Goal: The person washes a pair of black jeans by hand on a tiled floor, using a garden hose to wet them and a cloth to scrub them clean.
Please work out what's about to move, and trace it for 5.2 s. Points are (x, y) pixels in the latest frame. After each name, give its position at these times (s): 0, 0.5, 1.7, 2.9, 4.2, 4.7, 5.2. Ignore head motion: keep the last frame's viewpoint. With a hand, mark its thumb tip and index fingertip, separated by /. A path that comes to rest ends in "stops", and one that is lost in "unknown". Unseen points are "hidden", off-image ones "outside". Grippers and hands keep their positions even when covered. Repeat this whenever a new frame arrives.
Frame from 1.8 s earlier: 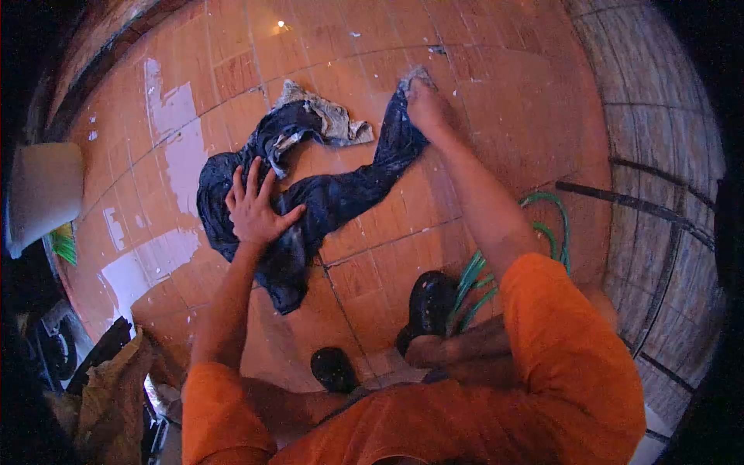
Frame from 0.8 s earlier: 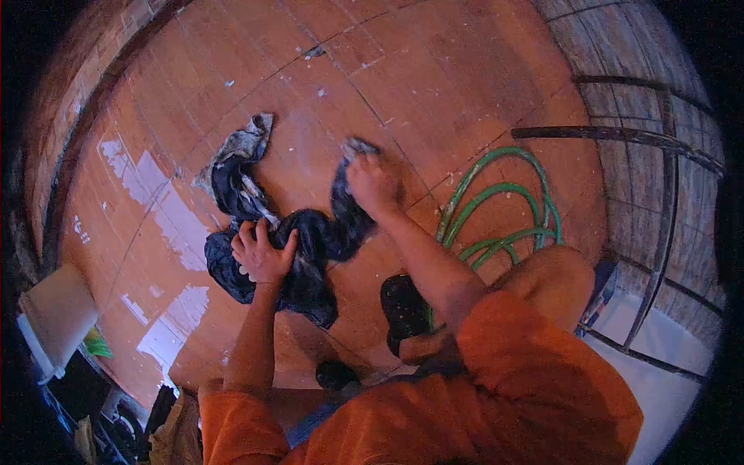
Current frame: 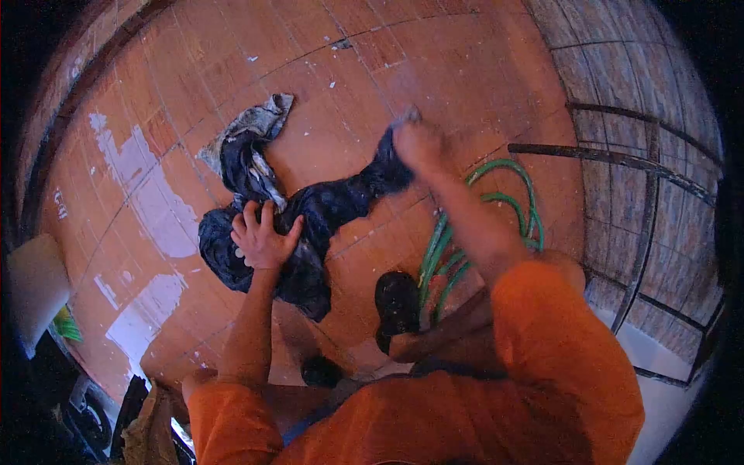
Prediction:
wet black jeans with pale ends: (293, 223) (324, 204) (369, 179) (341, 195) stops
left hand: (299, 217)/(271, 202) (339, 198)/(323, 190) (376, 181)/(352, 179) (347, 191)/(323, 189) stops
right hand: (397, 129)/(406, 138) (462, 144)/(464, 148) (375, 109)/(379, 108) (405, 56)/(409, 60) (435, 109)/(433, 105) (396, 85)/(402, 88) (398, 65)/(400, 69)

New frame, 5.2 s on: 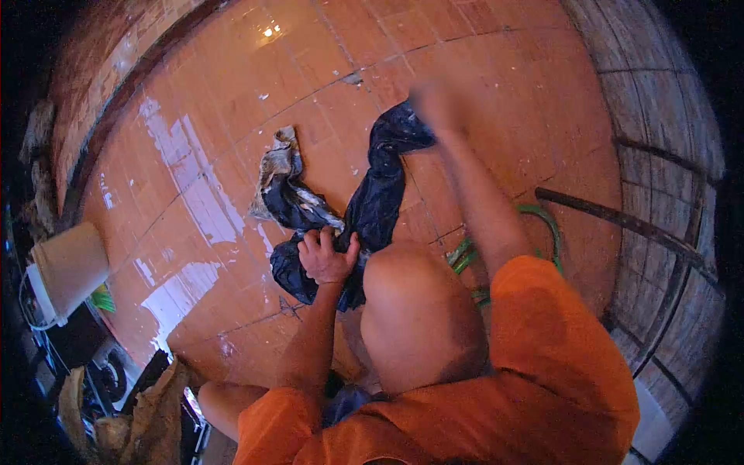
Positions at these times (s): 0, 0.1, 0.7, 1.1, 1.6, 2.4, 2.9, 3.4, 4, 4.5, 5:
wet black jeans with pale ends: (346, 235) (349, 233) (285, 209) (252, 183) (248, 187) (237, 180) (217, 164) (225, 153) (235, 85) stops
left hand: (352, 234)/(329, 230) (354, 234)/(331, 229) (289, 195)/(257, 188) (252, 173)/(223, 167) (253, 177)/(226, 171) (246, 167)/(223, 164) (238, 159)/(215, 156) (241, 161)/(214, 159) (267, 95)/(247, 75) stops
right hand: (416, 96)/(421, 100) (382, 115)/(387, 117) (350, 86)/(367, 62) (360, 81)/(387, 62) (351, 86)/(381, 70) (310, 28)/(334, 8) (178, 75)/(182, 51) outside outside outside outside

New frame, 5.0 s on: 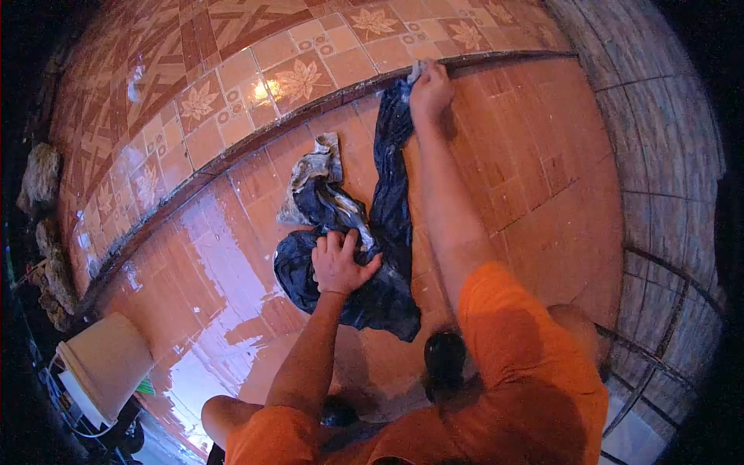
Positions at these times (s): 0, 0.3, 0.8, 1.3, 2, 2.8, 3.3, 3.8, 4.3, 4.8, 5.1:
wet black jeans with pale ends: (360, 250) (357, 252) (346, 250) (340, 255) (377, 255) (464, 166) (468, 163) (461, 169) (471, 188) (523, 219) (520, 224)
left hand: (379, 255)/(354, 232) (376, 257)/(354, 234) (377, 255)/(354, 234) (376, 256)/(355, 232) (366, 241)/(353, 230) (465, 162)/(455, 150) (466, 162)/(454, 149) (466, 165)/(453, 149) (461, 164)/(450, 151) (528, 219)/(528, 208) (525, 219)/(525, 206)
right hand: (423, 71)/(424, 63) (391, 74)/(390, 67) (358, 85)/(358, 78) (289, 106)/(287, 106) (521, 74)/(518, 73) (547, 126)/(550, 123) (558, 123)/(558, 122) (538, 108)/(538, 111) (555, 234)/(569, 236) (578, 243)/(586, 245) (556, 268)/(560, 268)

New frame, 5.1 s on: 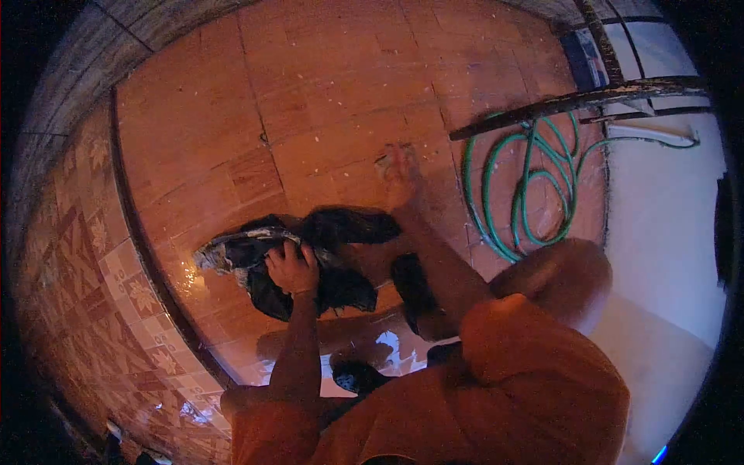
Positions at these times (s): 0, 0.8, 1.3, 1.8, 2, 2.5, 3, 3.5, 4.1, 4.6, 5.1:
wet black jeans with pale ends: (308, 256) (312, 259) (308, 278) (302, 275) (301, 274) (299, 273) (303, 266) (310, 273) (388, 296) (401, 301) (412, 302)
left hand: (304, 243)/(289, 241) (302, 241)/(288, 240) (307, 254)/(295, 250) (307, 259)/(295, 254) (307, 255)/(296, 251) (307, 257)/(293, 251) (308, 257)/(295, 251) (301, 255)/(289, 243) (387, 291)/(378, 282) (401, 293)/(392, 282) (405, 291)/(396, 279)
right hand: (383, 162)/(387, 145) (407, 186)/(420, 163) (349, 219)/(348, 190) (339, 182)/(339, 168) (328, 203)/(322, 187) (329, 196)/(327, 177) (322, 211)/(306, 193) (426, 227)/(437, 201) (471, 235)/(471, 218) (462, 228)/(460, 208) (481, 256)/(478, 241)

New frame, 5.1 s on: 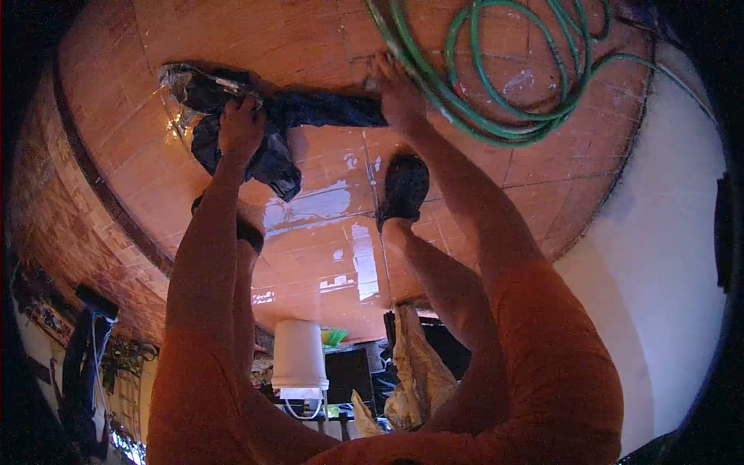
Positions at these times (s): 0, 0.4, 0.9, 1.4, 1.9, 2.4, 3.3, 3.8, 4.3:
wet black jeans with pale ends: (256, 126) (255, 125) (268, 121) (308, 116) (309, 128) (368, 123) (417, 106) (420, 109) (411, 108)
left hand: (261, 114)/(253, 98) (262, 111)/(253, 93) (278, 119)/(274, 102) (317, 119)/(319, 102) (314, 133)/(314, 115) (377, 130)/(381, 114) (419, 110)/(419, 97) (416, 114)/(419, 101) (416, 110)/(422, 96)
right hand: (385, 88)/(374, 61) (377, 90)/(372, 65) (446, 59)/(446, 42) (440, 68)/(447, 44) (402, 103)/(399, 84) (468, 123)/(483, 106) (502, 57)/(516, 45) (495, 106)/(517, 95) (490, 76)/(502, 59)

